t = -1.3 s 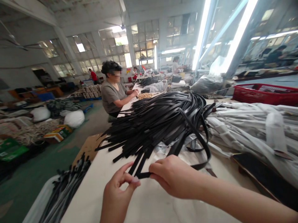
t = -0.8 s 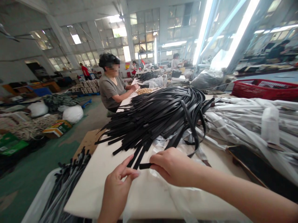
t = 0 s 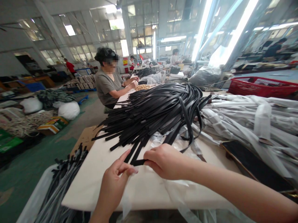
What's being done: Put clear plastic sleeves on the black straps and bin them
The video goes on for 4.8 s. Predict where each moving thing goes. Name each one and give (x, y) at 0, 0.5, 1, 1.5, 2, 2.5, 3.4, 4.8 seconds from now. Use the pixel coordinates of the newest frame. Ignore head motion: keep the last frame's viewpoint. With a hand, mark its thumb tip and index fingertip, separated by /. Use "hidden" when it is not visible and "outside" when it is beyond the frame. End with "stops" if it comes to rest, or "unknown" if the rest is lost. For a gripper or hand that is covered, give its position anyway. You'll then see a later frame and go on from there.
black strap: (187, 118) (187, 117) (187, 117) (188, 116) (184, 120) (163, 132) (124, 157) (111, 162)
clear plastic sleeve: (127, 203) (128, 202) (127, 203) (127, 202) (125, 175) (123, 173) outside outside
left hand: (133, 165)/(127, 150) (134, 165)/(128, 151) (135, 168)/(130, 151) (136, 170)/(135, 153) (127, 169)/(126, 154) (122, 171)/(122, 155) (115, 175)/(112, 154) (112, 167)/(110, 148)
right hand: (148, 163)/(150, 165) (147, 163)/(150, 165) (149, 166)/(151, 167) (151, 169)/(154, 169) (150, 166)/(155, 164) (150, 153)/(155, 155) (131, 143)/(143, 143) (119, 148)/(127, 150)

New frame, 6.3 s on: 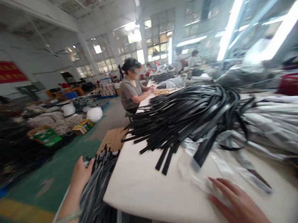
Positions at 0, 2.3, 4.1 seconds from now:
black strap: hidden (243, 118) (218, 108)
clear plastic sleeve: (212, 189) (185, 167) (181, 141)
left hand: (96, 156)/(87, 156) (191, 151)/(184, 157) (182, 138)/(181, 144)
right hand: (213, 197)/(209, 182) (204, 163)/(195, 153) (221, 126)/(230, 134)

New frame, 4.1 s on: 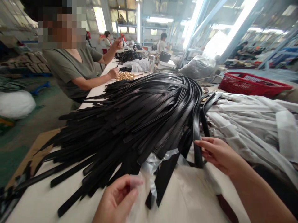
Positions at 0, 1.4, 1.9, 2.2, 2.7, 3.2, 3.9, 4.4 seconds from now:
black strap: (197, 121) (204, 126) (196, 129) (192, 137) (198, 165) hidden hidden hidden
clear plastic sleeve: (137, 198) (148, 214) outside outside outside outside hidden hidden
left hand: (141, 185)/(140, 186) (150, 213)/(143, 199) unknown
right hand: (194, 145)/(202, 153) (176, 179)/(173, 181) (172, 203)/(170, 207) (171, 167)/(166, 178) (171, 173)/(162, 181) (176, 187)/(164, 188) unknown

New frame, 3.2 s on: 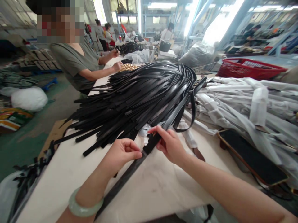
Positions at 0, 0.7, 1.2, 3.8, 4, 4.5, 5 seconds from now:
black strap: (157, 136) (74, 174) (64, 199) hidden hidden hidden hidden
clear plastic sleeve: (119, 185) outside outside hidden hidden hidden hidden
clear plastic sleeve: hidden hidden hidden (152, 185) (153, 184) (144, 180) (133, 175)
left hand: (145, 155)/(140, 153) (71, 191)/(60, 190) (67, 199)/(61, 194) (153, 182)/(162, 174) (154, 178)/(154, 180) unknown
right hand: (155, 128)/(150, 134) (68, 145)/(73, 155) (46, 184)/(63, 180) (161, 199)/(160, 175) (164, 197)/(163, 182) outside (135, 183)/(142, 186)

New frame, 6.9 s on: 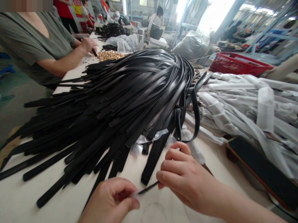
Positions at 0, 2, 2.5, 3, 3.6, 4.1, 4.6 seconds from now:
black strap: (178, 127) hidden hidden (183, 193) (167, 186) (121, 216) outside
clear plastic sleeve: (134, 201) outside outside outside (122, 220) outside outside
left hand: (135, 201)/(139, 202) outside unknown
right hand: (160, 178)/(162, 186) outside outside (157, 162)/(165, 158) (137, 213)/(130, 196) (157, 168)/(150, 168) (149, 175)/(149, 178)

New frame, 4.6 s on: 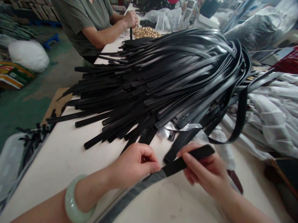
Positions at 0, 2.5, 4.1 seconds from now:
black strap: hidden (217, 121) outside
left hand: (161, 169)/(159, 174) (146, 148)/(152, 143) (204, 182)/(205, 185)
right hand: (183, 155)/(179, 158) (200, 136)/(194, 134) outside

